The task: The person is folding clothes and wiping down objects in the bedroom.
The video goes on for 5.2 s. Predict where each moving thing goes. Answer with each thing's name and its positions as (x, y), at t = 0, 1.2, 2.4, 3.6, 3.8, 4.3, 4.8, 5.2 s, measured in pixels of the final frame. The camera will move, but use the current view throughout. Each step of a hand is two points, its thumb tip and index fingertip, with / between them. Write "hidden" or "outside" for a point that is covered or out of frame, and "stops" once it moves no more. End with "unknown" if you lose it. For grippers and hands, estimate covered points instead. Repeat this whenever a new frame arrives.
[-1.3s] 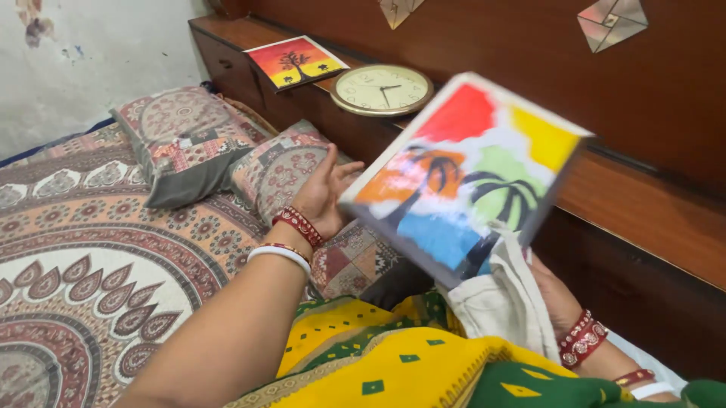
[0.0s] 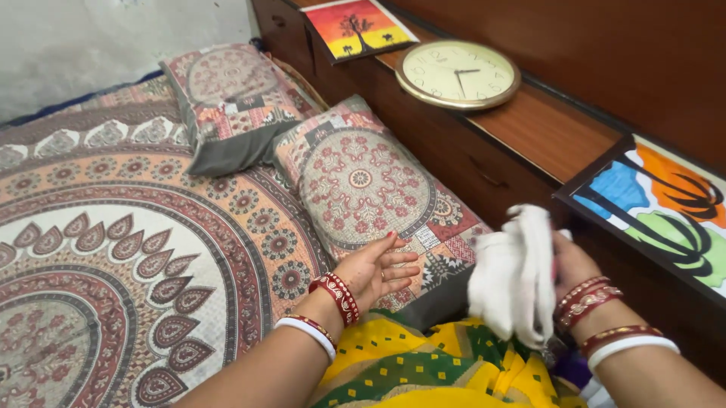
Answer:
round gold-rimmed wall clock: (457, 74) (439, 133) (410, 191) outside outside outside outside outside
white cloth with red stripe: (516, 275) (444, 287) (453, 330) outside outside outside outside outside
left hand: (392, 234)/(406, 243) (392, 153)/(400, 160) (331, 192)/(351, 193) (356, 361)/(378, 377) (355, 358)/(379, 382) (337, 352)/(352, 365) (322, 359)/(349, 370) (327, 383)/(358, 386)
right hand: (544, 226)/(524, 228) (448, 244)/(437, 246) (457, 289)/(447, 290) outside outside outside/(403, 376) outside outside

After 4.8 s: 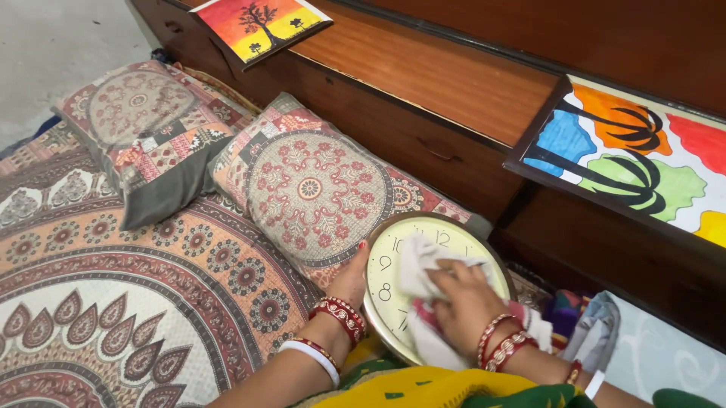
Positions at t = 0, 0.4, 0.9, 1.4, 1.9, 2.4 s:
round gold-rimmed wall clock: (438, 292) (445, 288) (466, 283) (509, 267) (497, 267) (467, 256)
white cloth with red stripe: (445, 297) (438, 304) (476, 300) (461, 266) (499, 225) (464, 260)
left hand: (363, 244)/(387, 252) (373, 259)/(399, 257) (399, 255)/(418, 261) (463, 284)/(464, 256) (454, 283)/(426, 227) (398, 235)/(424, 233)
right hand: (442, 302)/(432, 272) (443, 321)/(418, 292) (487, 303)/(459, 276) (465, 264)/(435, 238) (499, 222)/(493, 195) (473, 268)/(451, 243)

